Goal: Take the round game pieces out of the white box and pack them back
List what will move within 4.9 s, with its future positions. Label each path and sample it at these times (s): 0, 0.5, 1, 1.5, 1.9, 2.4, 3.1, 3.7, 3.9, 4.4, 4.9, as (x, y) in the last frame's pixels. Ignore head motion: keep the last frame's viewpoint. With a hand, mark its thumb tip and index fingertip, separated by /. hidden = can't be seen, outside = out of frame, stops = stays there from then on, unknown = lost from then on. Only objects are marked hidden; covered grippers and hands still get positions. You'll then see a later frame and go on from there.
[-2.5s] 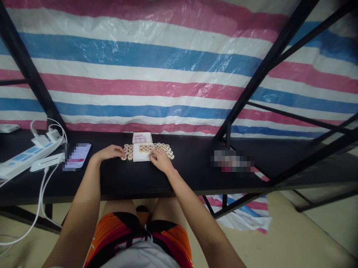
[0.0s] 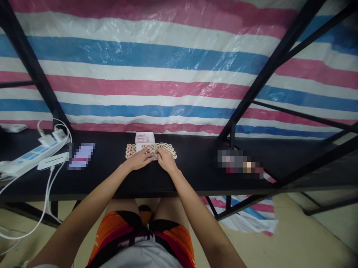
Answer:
round wooden game piece: (151, 154) (120, 142) (124, 146) stops
round wooden game piece: hidden hidden hidden hidden hidden hidden hidden (146, 151) (146, 151) (121, 143) (123, 149)
left hand: (153, 159)/(154, 159) (123, 143)/(123, 142) (126, 146)/(128, 147) (127, 147)/(128, 147) (131, 147)/(133, 146) (140, 151)/(142, 151) (147, 154)/(148, 152) (148, 157)/(149, 154) (148, 157)/(148, 153) (124, 143)/(122, 143) (124, 152)/(123, 149)
right hand: (160, 154)/(155, 155) (155, 166)/(153, 168) (154, 163)/(154, 167) (155, 163)/(155, 166) (151, 161)/(149, 152) (150, 161)/(149, 156) (151, 161)/(150, 158) (151, 161)/(150, 159) (151, 162)/(150, 159) (154, 159)/(152, 157) (155, 159)/(152, 158)

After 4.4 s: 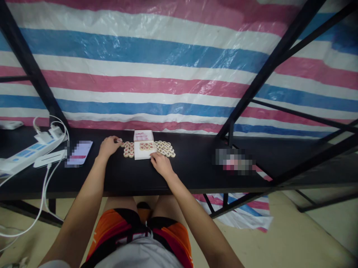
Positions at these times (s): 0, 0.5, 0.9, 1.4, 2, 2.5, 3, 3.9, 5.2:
round wooden game piece: (119, 141) (121, 147) stops
round wooden game piece: hidden hidden hidden hidden hidden hidden hidden (141, 151) (109, 141)
left hand: (122, 141)/(120, 141) (122, 150)/(121, 147) (121, 146)/(121, 142) (122, 147)/(122, 145) (138, 150)/(140, 150) (141, 153)/(142, 153) (141, 153)/(142, 153) (144, 155)/(143, 152) (113, 143)/(112, 142)
right hand: (152, 158)/(150, 156) (153, 158)/(150, 156) (154, 158)/(150, 156) (154, 158)/(150, 156) (146, 161)/(147, 151) (146, 161)/(148, 147) (147, 160)/(149, 148) (149, 160)/(148, 153) (152, 158)/(149, 156)

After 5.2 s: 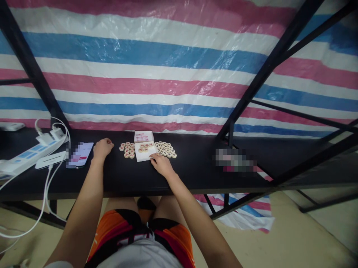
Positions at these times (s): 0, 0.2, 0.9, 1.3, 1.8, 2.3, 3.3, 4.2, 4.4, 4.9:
round wooden game piece: (110, 142) (112, 145) (119, 155) (122, 153) (123, 153) (123, 153) (123, 153) hidden hidden (122, 152)
left hand: (113, 144)/(112, 143) (116, 150)/(112, 151) (124, 153)/(119, 154) (124, 154)/(122, 154) (123, 153)/(120, 152) (123, 154)/(118, 153) (123, 154)/(117, 152) (131, 150)/(126, 152) (135, 156)/(133, 158) (141, 167)/(143, 160)

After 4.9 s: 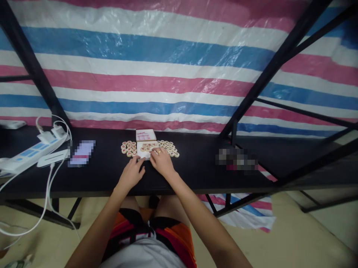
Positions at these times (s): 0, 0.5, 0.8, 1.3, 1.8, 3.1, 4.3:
round wooden game piece: hidden (147, 150) (147, 149) (149, 163) (146, 167) (124, 154) (123, 155)
left hand: (143, 166)/(145, 159) (143, 167)/(145, 159) (143, 167)/(145, 159) (142, 166)/(144, 158) (145, 169)/(144, 170) (130, 162)/(131, 156) (146, 171)/(149, 162)
right hand: (151, 155)/(149, 153) (147, 152)/(147, 154) (150, 153)/(147, 152) (150, 165)/(147, 164) (149, 166)/(146, 166) (153, 163)/(149, 156) (154, 162)/(149, 159)

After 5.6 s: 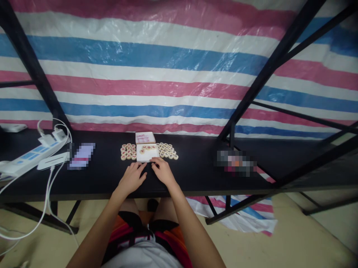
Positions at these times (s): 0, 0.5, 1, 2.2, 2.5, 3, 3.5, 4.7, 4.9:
left hand: (145, 173)/(147, 164) (145, 173)/(147, 167) (145, 173)/(147, 164) (144, 172)/(145, 163) (144, 172)/(144, 162) (144, 172)/(144, 162) (144, 172)/(145, 162) (145, 152)/(146, 149) (145, 151)/(144, 151)

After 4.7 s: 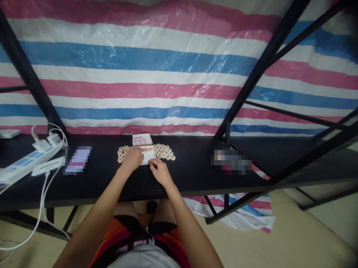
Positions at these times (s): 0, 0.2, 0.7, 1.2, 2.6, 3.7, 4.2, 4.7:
round wooden game piece: (140, 153) (140, 152) (134, 148) (113, 157) (116, 150) stops
round wooden game piece: hidden hidden (140, 150) (140, 150) (140, 150) (142, 150) (109, 149) (114, 153)
left hand: (142, 154)/(143, 152) (142, 154)/(142, 153) (134, 149)/(136, 146) (115, 158)/(117, 155) (117, 151)/(119, 149) (143, 153)/(142, 152) (113, 150)/(111, 151) (114, 152)/(114, 154)

